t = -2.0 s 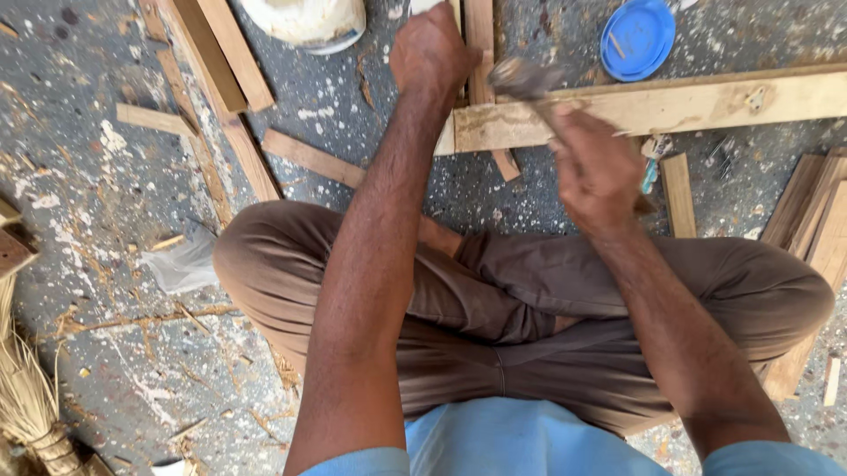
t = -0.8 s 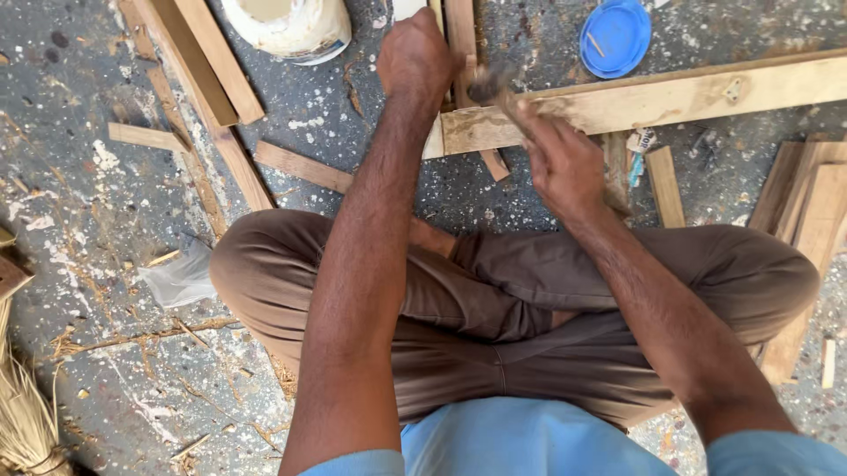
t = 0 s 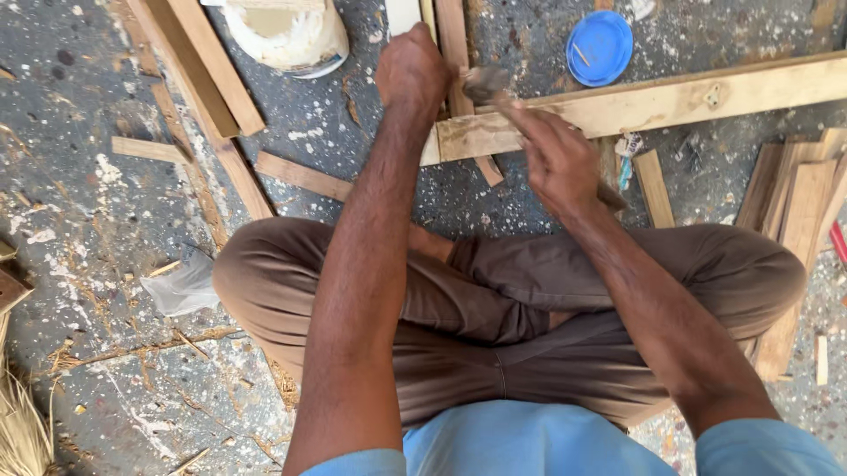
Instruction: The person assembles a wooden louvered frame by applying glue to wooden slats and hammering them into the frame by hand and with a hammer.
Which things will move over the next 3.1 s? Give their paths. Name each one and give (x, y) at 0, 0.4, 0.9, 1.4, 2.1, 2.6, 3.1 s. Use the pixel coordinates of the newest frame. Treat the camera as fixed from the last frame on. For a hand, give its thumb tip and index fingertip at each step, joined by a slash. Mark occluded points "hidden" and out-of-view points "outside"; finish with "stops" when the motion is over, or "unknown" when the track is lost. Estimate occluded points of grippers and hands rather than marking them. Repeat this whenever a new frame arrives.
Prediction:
wooden-handled hammer: (527, 126) (520, 127) (522, 134) (550, 135) (528, 242) stops
short wooden block: (486, 165) (486, 165) (486, 165) (486, 165) (486, 165) (477, 182) (558, 161)
left hand: (452, 70)/(423, 48) (447, 72)/(424, 52) (446, 65)/(427, 49) (451, 78)/(421, 59) (411, 118)/(380, 116) (409, 100)/(394, 113) (414, 99)/(389, 110)
right hand: (525, 141)/(517, 114) (523, 139)/(518, 109) (528, 151)/(520, 122) (541, 153)/(547, 111) (489, 231)/(488, 206) (479, 203)/(500, 195) (549, 221)/(557, 188)

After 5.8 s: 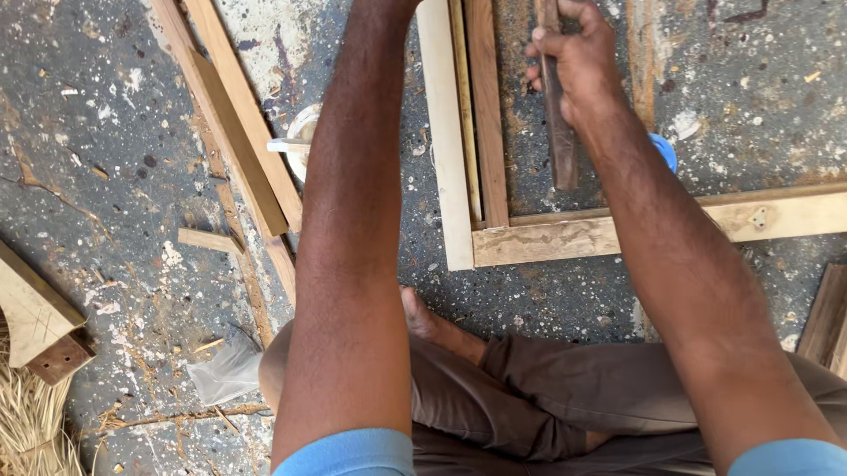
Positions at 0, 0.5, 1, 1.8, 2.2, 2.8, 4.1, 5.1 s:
wooden-handled hammer: (552, 73) (545, 67) (551, 78) (643, 300) (618, 303) (553, 308) (564, 374) (564, 374)
short wooden block: hidden hidden hidden (460, 214) (474, 230) (477, 236) (558, 201) (514, 22)
right hand: (538, 34)/(549, 9) (533, 26)/(543, 3) (537, 44)/(552, 8) (636, 289)/(649, 252) (608, 291)/(618, 254) (542, 294)/(551, 252) (550, 244)/(577, 191) (524, 71)/(528, 43)

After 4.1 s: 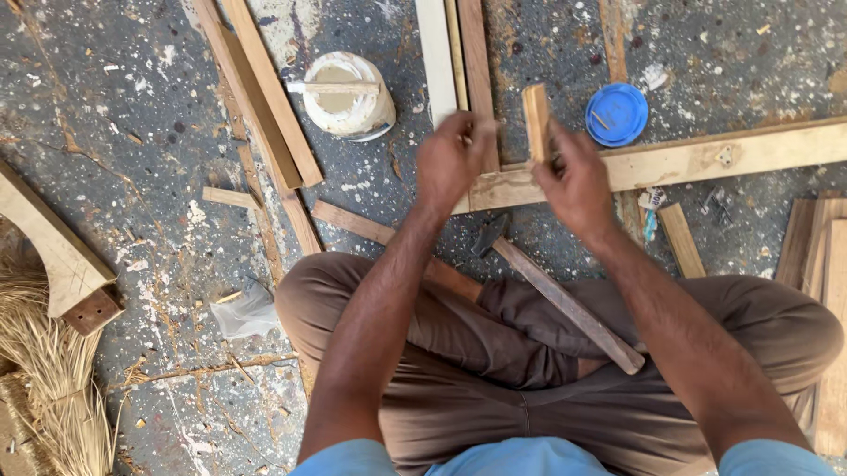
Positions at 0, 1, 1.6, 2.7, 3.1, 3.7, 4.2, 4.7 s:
short wooden block: (536, 126) outside outside outside stops
left hand: (490, 134)/(475, 127) (465, 137)/(425, 127) (465, 138)/(426, 130) (464, 116)/(435, 113) (478, 112)/(466, 117) (479, 117)/(468, 121) (616, 198)/(618, 165) (484, 31)/(490, 39)
right hand: (532, 165)/(552, 117) (505, 33)/(506, 6) (491, 17)/outside (652, 102)/(659, 93) (735, 223)/(743, 221) (737, 220)/(739, 223) (648, 188)/(648, 183) (591, 213)/(591, 196)

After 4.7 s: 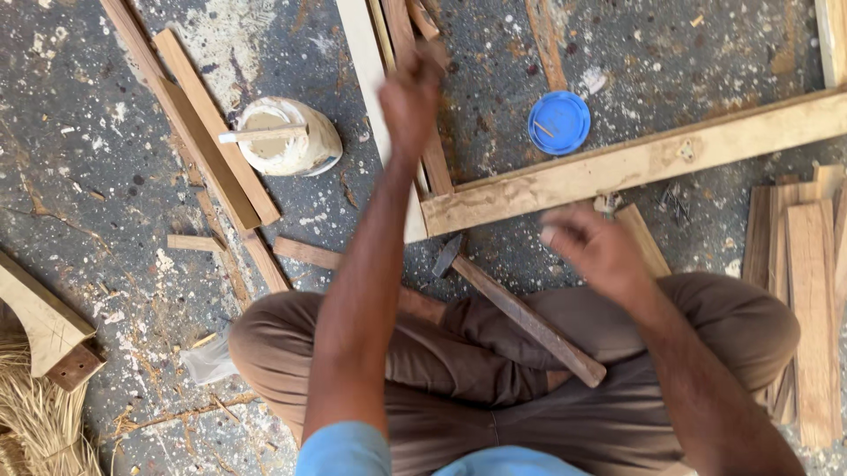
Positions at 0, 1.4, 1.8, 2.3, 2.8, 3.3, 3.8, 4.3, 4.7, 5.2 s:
wooden-handled hammer: (516, 311) (508, 302) (542, 231) (472, 14) outside outside (484, 10) (449, 3) (452, 2) outside
left hand: (426, 66)/(433, 72) outside outside outside outside outside outside outside outside outside
right hand: (550, 239)/(550, 219) (503, 316)/(499, 274) (534, 256)/(533, 208) (484, 40)/outside (462, 13)/outside (505, 26)/outside (484, 33)/outside (462, 23)/outside (465, 18)/outside (465, 11)/outside

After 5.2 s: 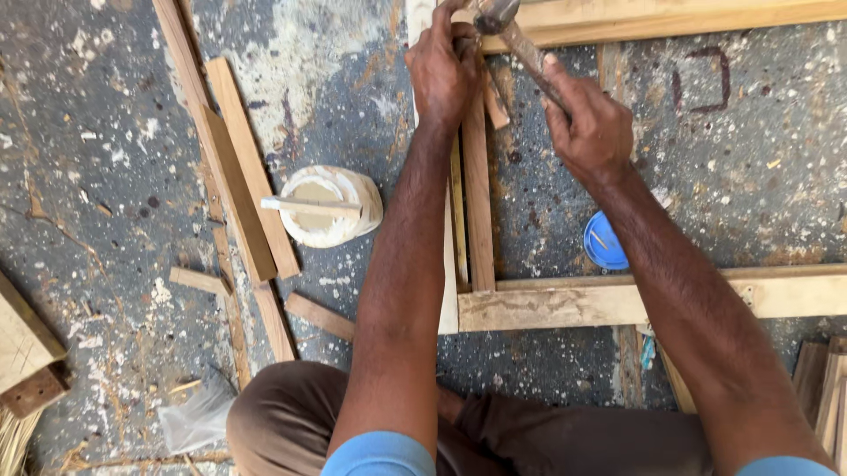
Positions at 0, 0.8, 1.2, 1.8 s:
left hand: (466, 39)/outside (463, 41)/(460, 8) (478, 62)/(463, 25) (495, 83)/(481, 60)

